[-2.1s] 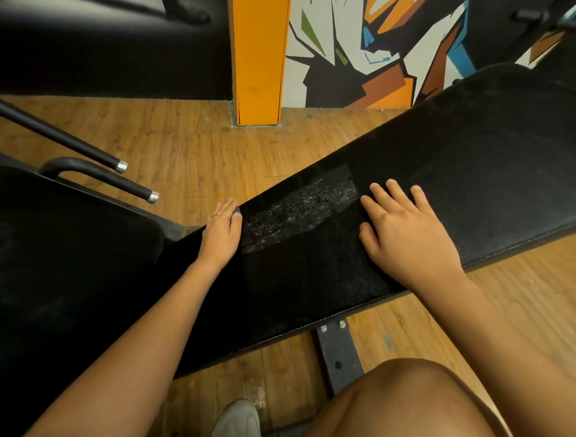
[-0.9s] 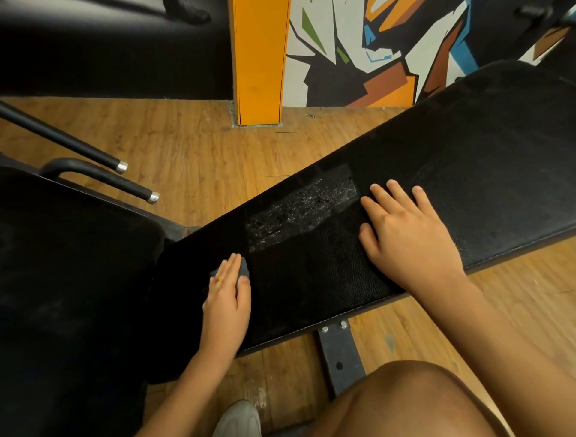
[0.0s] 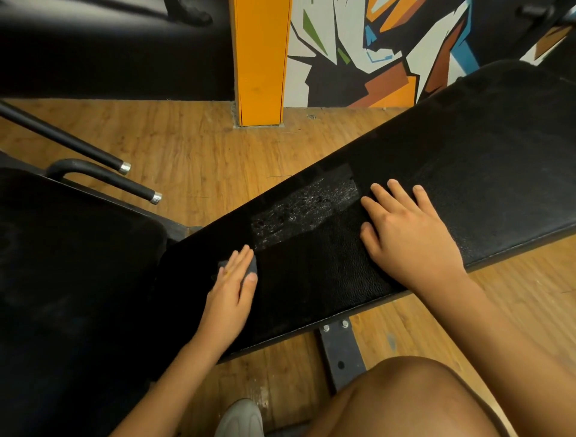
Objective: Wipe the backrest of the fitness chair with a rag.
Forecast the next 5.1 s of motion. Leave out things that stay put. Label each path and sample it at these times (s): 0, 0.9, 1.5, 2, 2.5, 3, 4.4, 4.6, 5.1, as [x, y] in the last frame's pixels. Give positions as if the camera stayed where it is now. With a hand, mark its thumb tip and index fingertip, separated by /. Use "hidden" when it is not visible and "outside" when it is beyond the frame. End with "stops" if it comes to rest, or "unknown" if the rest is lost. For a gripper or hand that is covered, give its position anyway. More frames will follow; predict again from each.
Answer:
small dark grey rag: [249, 266] [252, 261] [253, 253] [252, 224] [252, 285] [252, 214] [261, 260] [261, 247] [265, 257]
left hand: [251, 270]/[249, 244] [251, 266]/[249, 242] [252, 262]/[251, 239] [251, 228]/[247, 212] [256, 295]/[247, 266] [251, 216]/[246, 201] [260, 267]/[256, 241] [260, 252]/[254, 229] [265, 262]/[257, 236]

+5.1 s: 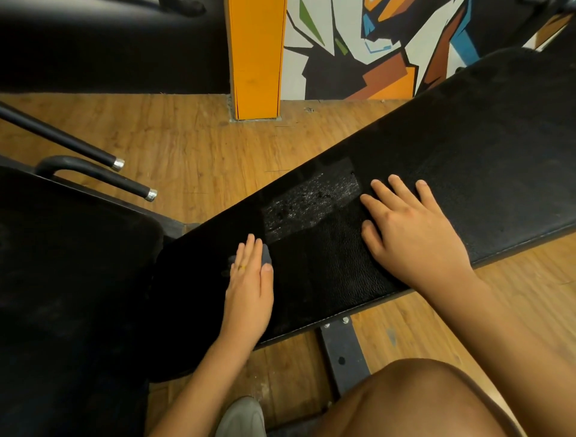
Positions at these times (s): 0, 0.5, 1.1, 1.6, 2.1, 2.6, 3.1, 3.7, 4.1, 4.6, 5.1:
small dark grey rag: [264, 255] [255, 194] [268, 254] [267, 244] [263, 195] [276, 267] [269, 222] [262, 198] [274, 234] [272, 203] [279, 263]
left hand: [264, 260]/[256, 234] [253, 195]/[248, 184] [268, 256]/[263, 231] [266, 252]/[261, 227] [261, 199]/[256, 184] [276, 273]/[271, 244] [268, 228]/[261, 208] [261, 200]/[254, 187] [276, 244]/[267, 217] [269, 208]/[263, 192] [278, 271]/[275, 242]

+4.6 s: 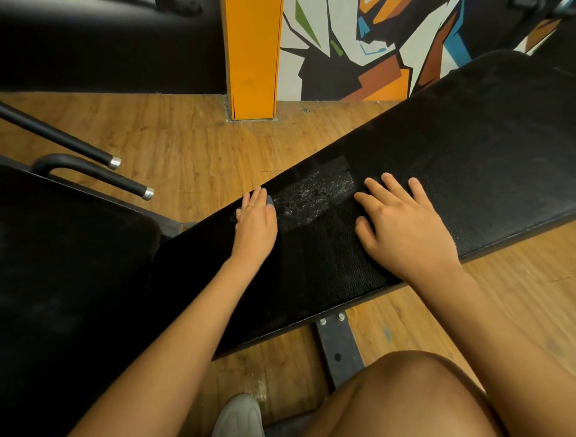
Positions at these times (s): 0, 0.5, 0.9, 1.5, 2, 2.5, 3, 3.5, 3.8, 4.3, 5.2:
small dark grey rag: [269, 201] [276, 259] [265, 185] [283, 254] [283, 234] [302, 250] [302, 253] [282, 250] [282, 234] [276, 216] [280, 233]
left hand: [266, 206]/[260, 190] [276, 267]/[272, 239] [263, 186]/[259, 175] [281, 260]/[276, 234] [281, 242]/[281, 214] [300, 262]/[309, 233] [292, 261]/[305, 232] [295, 266]/[297, 236] [277, 237]/[280, 212] [274, 219]/[272, 197] [281, 236]/[278, 212]

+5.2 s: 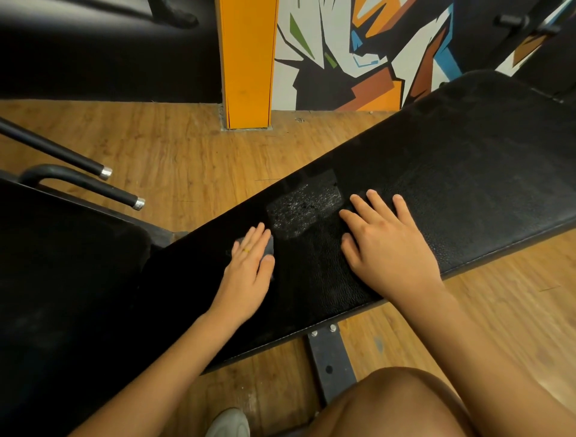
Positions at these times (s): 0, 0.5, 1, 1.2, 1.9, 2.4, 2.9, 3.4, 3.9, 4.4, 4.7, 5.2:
small dark grey rag: [268, 246] [275, 205] [260, 221] [270, 242] [291, 242] [266, 254] [273, 255] [296, 254] [340, 224] [335, 211] [329, 197] [342, 233]
left hand: [268, 249]/[266, 224] [272, 208]/[279, 189] [254, 226]/[263, 205] [267, 249]/[271, 224] [297, 242]/[283, 213] [231, 267]/[220, 246] stops
right hand: [348, 233]/[349, 214] [347, 233]/[348, 215] [346, 235]/[348, 215] [345, 235]/[347, 215] [345, 234]/[347, 216] [280, 267]/[272, 239] [290, 267]/[278, 244] [316, 260]/[299, 239] [349, 236]/[344, 211] [348, 218]/[339, 199] [342, 203]/[334, 185] [357, 242]/[347, 221]

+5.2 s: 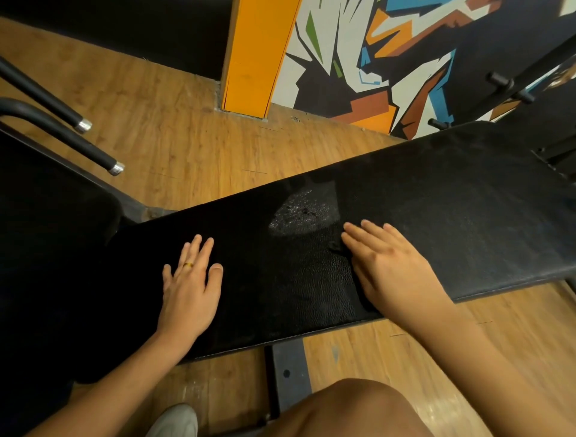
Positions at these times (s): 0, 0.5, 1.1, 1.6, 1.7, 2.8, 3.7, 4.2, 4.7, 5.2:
small dark grey rag: [341, 248] [324, 191] [317, 195] [321, 194] [319, 194] [324, 228] [262, 263] [250, 255] [238, 247] [238, 251]
right hand: [356, 259]/[347, 236] [334, 199]/[333, 188] [328, 200]/[329, 189] [326, 204]/[325, 170] [325, 202]/[329, 175] [334, 236]/[330, 213] [279, 266]/[267, 244] [263, 245]/[251, 219] [249, 242]/[239, 222] [248, 250]/[241, 231]

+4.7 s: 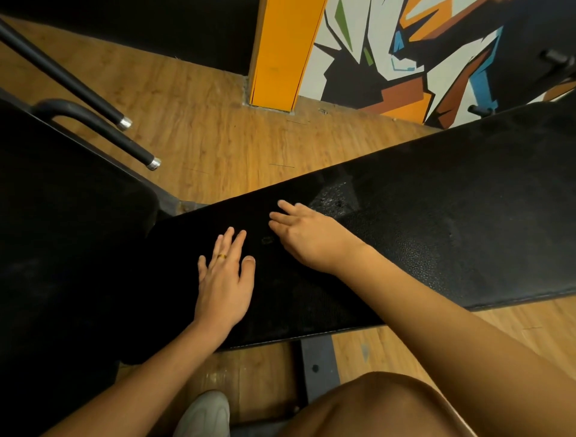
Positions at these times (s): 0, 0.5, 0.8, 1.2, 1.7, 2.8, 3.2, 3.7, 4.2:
small dark grey rag: [271, 240] [270, 244] [276, 244] [338, 223] [346, 223] [292, 244] [346, 228] [286, 247] [274, 243]
right hand: [281, 235]/[271, 215] [281, 243]/[273, 224] [291, 248]/[283, 226] [354, 229]/[350, 205] [365, 234]/[359, 213] [305, 247]/[298, 225] [356, 240]/[349, 215] [300, 249]/[292, 227] [286, 250]/[280, 224]

